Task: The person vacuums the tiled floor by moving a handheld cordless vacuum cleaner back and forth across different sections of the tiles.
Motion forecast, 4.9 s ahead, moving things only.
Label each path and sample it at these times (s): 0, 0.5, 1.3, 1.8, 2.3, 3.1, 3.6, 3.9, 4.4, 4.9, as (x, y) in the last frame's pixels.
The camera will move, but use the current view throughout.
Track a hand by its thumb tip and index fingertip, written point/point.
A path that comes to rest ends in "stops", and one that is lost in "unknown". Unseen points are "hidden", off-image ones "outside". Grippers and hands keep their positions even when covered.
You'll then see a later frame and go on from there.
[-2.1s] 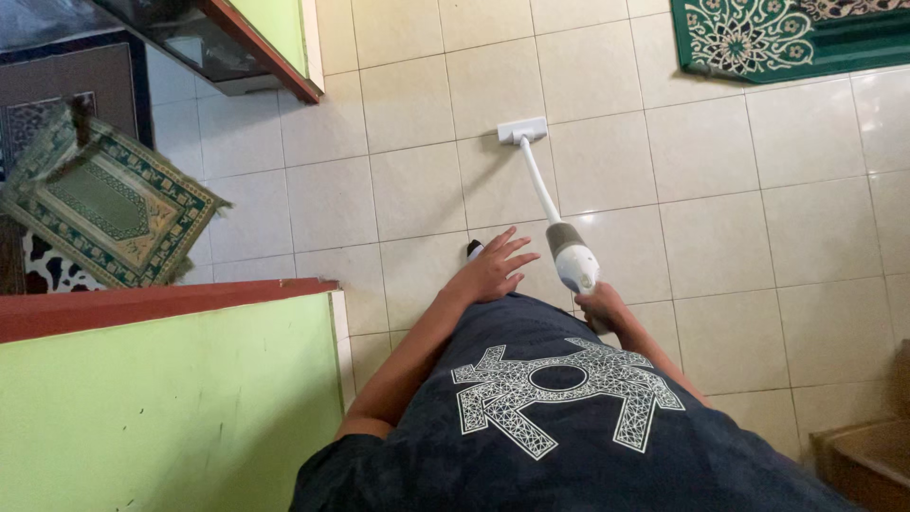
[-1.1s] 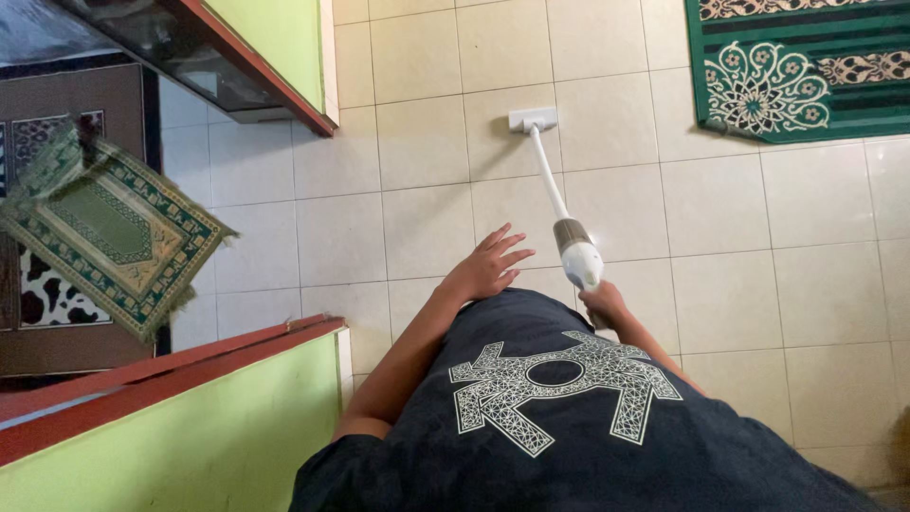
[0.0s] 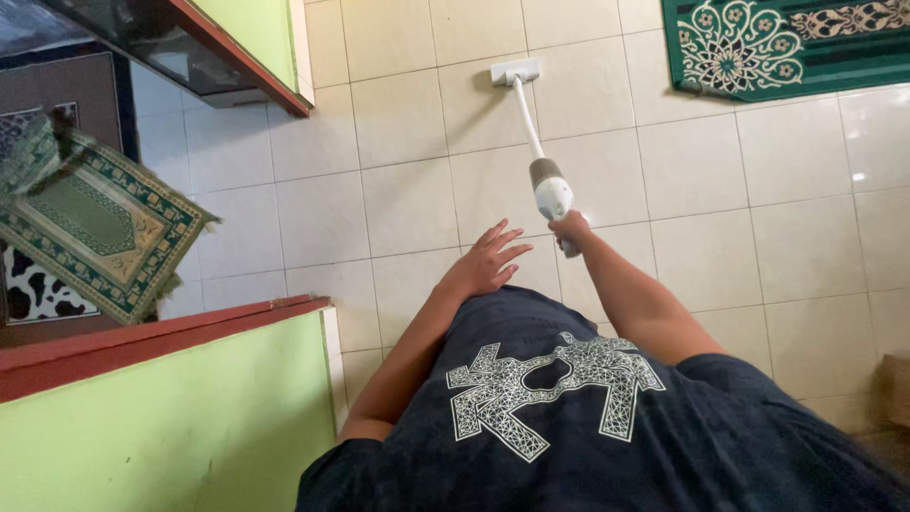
white cordless stick vacuum cleaner: (545, 172) (601, 280) (585, 134) (590, 178) (593, 157) (607, 197) (656, 274) (652, 246) (628, 118) (638, 177)
left hand: (514, 268)/(531, 246) (558, 319)/(578, 298) (557, 264)/(574, 241) (548, 216)/(566, 193) (543, 208)/(560, 185) (584, 265)/(603, 243) (621, 303)/(641, 283) (623, 292)/(641, 270) (616, 227)/(634, 205) (600, 198)/(619, 176)
right hand: (547, 224)/(554, 229) (616, 347)/(620, 341) (589, 183)/(594, 187) (599, 238)/(603, 237) (603, 213)/(608, 219) (613, 254)/(616, 255) (676, 339)/(678, 335) (670, 310)/(672, 311) (632, 170)/(637, 174) (649, 236)/(653, 234)

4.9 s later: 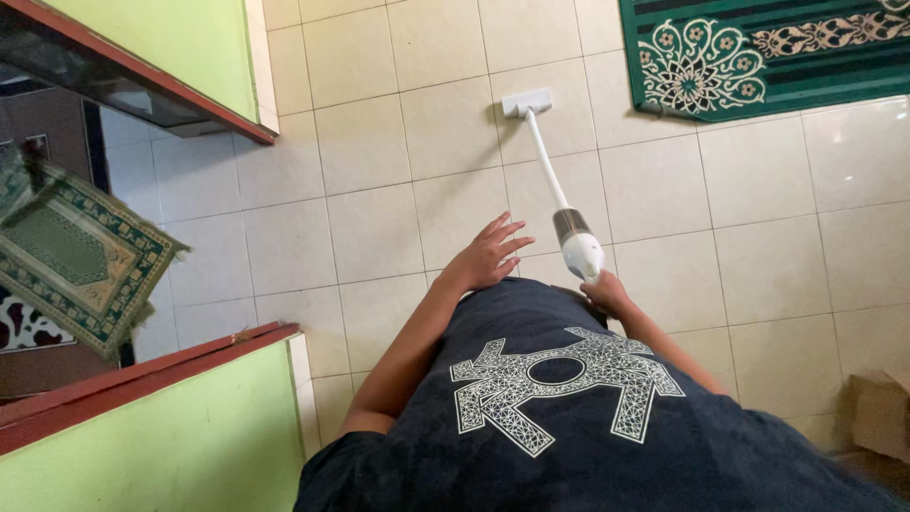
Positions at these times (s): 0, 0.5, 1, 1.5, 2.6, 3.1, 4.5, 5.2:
white cordless stick vacuum cleaner: (570, 225) (574, 198) (568, 166) (628, 293) (596, 163) (618, 239) (683, 304) (669, 209)
left hand: (515, 261)/(532, 239) (516, 263)/(533, 242) (536, 285)/(553, 264) (599, 341)/(620, 320) (577, 280)/(595, 258) (566, 261)/(583, 238) (671, 353)/(692, 333) (667, 328)/(687, 307)
right hand: (581, 285)/(586, 282) (584, 253)/(590, 259) (572, 216)/(580, 221) (644, 357)/(649, 349) (603, 215)/(609, 221) (634, 300)/(641, 294) (708, 373)/(709, 363) (676, 260)/(681, 264)

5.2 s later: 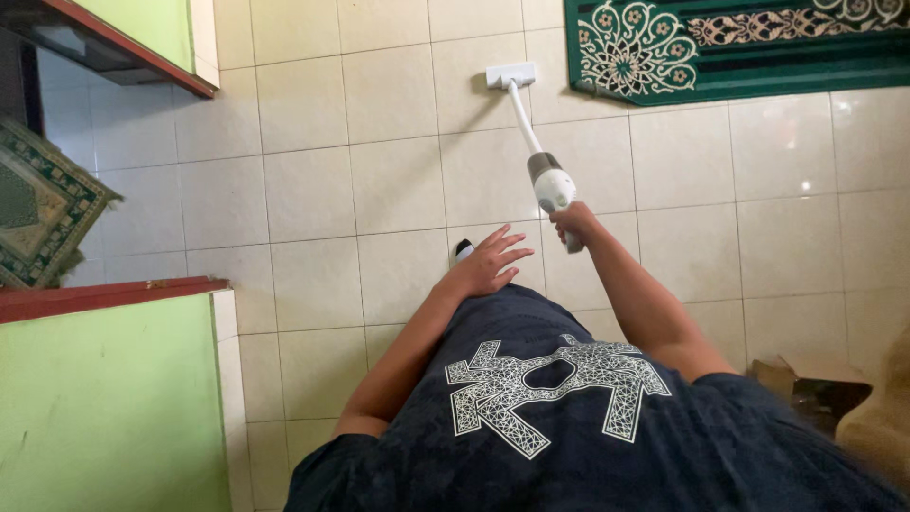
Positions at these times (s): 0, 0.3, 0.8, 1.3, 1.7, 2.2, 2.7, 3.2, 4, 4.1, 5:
white cordless stick vacuum cleaner: (543, 166) (530, 122) (548, 192) (534, 102) (550, 159) (610, 253) (602, 177) (585, 79) (589, 81) (586, 55) outside
left hand: (513, 272)/(531, 251) (499, 240)/(515, 220) (483, 210)/(501, 189) (486, 218)/(502, 197) (512, 244)/(528, 223) (565, 288)/(586, 269) (576, 267)/(596, 246) (558, 179)/(577, 157) (534, 98)/(552, 74) (532, 83)/(549, 60) (526, 32)/(538, 8)
right hand: (548, 217)/(554, 221) (532, 174)/(537, 179) (559, 253)/(563, 255) (533, 149)/(539, 156) (549, 215)/(556, 218) (625, 321)/(628, 313) (605, 233)/(613, 239) (584, 130)/(589, 137) (598, 137)/(606, 145) (595, 110)/(601, 119) (563, 29)/(569, 39)

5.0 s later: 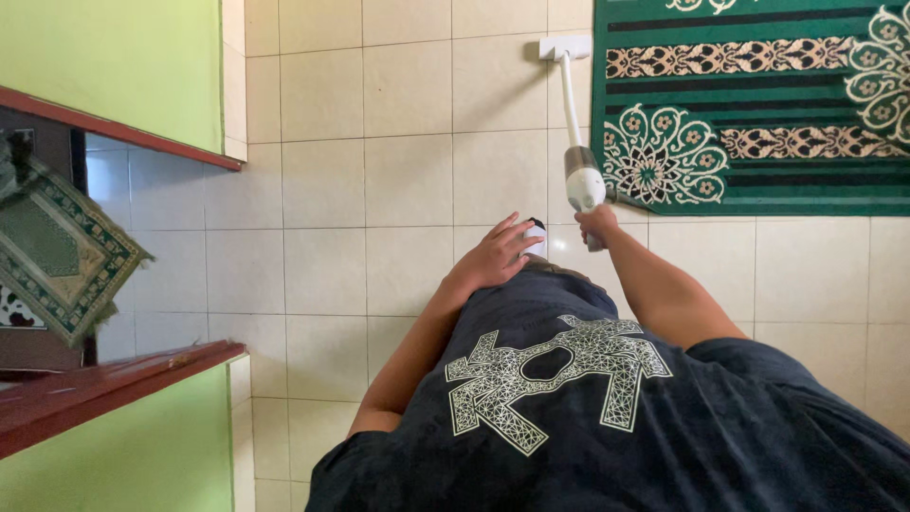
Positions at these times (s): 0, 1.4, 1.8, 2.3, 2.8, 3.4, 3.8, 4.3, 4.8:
white cordless stick vacuum cleaner: (579, 161) (560, 132) (562, 111) (533, 148) (513, 260) (506, 180) (501, 119) (526, 172) (497, 89)
left hand: (526, 259)/(540, 238) (507, 222)/(524, 199) (514, 203)/(530, 181) (470, 254)/(484, 232) (434, 313)/(449, 292) (430, 279)/(443, 259) (445, 228)/(460, 206) (456, 196)/(471, 174) (449, 221)/(464, 199)
right hand: (572, 214)/(578, 221) (561, 188)/(566, 192) (563, 165)/(569, 171) (528, 199)/(534, 206) (512, 322)/(526, 321) (510, 233)/(516, 239) (499, 172)/(505, 179) (536, 233)/(541, 240) (495, 139)/(501, 142)

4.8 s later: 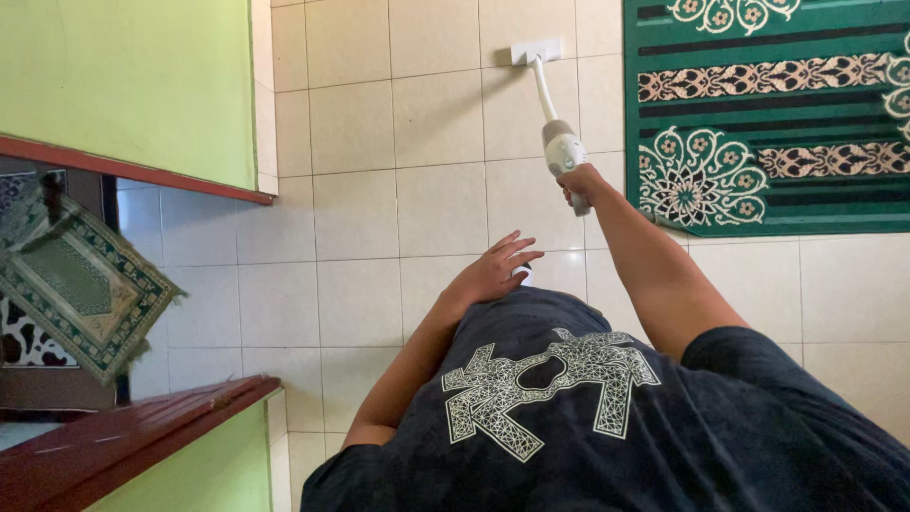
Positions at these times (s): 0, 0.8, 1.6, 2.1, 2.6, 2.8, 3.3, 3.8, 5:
white cordless stick vacuum cleaner: (557, 134) (532, 305) (508, 168) (518, 205) (517, 174) (504, 133) (485, 222) (478, 316) (468, 206)
left hand: (525, 275)/(541, 254) (458, 366)/(473, 347) (446, 302)/(458, 281) (457, 264)/(470, 244) (457, 253)/(470, 232) (450, 262)/(463, 241) (410, 302)/(422, 281) (387, 358)/(399, 339) (398, 270)/(411, 249)
right hand: (556, 182)/(561, 186) (541, 368)/(547, 375) (512, 214)/(517, 218) (524, 264)/(530, 272) (523, 226)/(529, 231) (508, 179)/(513, 183) (482, 276)/(489, 282) (488, 379)/(494, 384) (472, 261)/(479, 268)

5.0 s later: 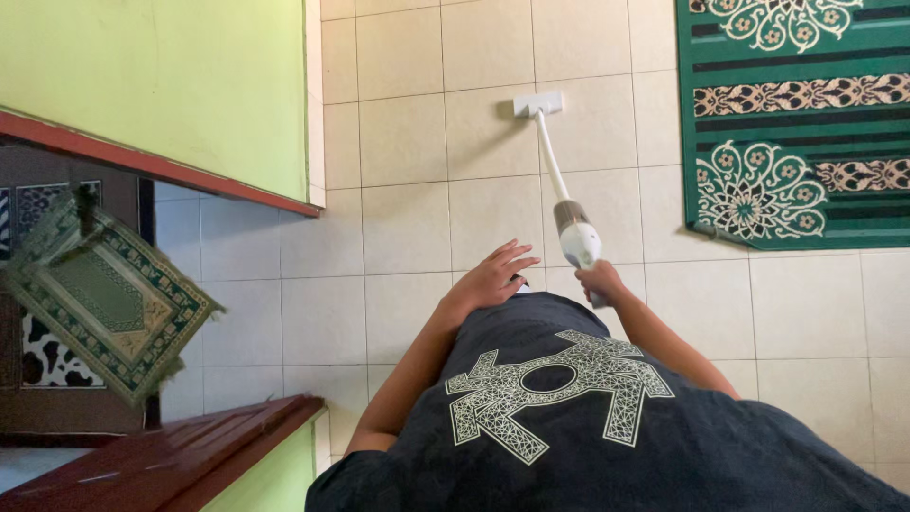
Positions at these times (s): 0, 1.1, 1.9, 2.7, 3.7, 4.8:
white cordless stick vacuum cleaner: (570, 216) (532, 222) (513, 309) (503, 200) (483, 159) (445, 318)
left hand: (523, 281)/(539, 259) (476, 322)/(491, 303) (440, 363)/(456, 342) (444, 290)/(458, 269) (432, 289)/(444, 267) (357, 362)/(370, 343)
right hand: (576, 273)/(581, 280) (529, 273)/(535, 278) (521, 367)/(526, 374) (503, 252)/(508, 257) (487, 205)/(491, 209) (446, 379)/(453, 384)

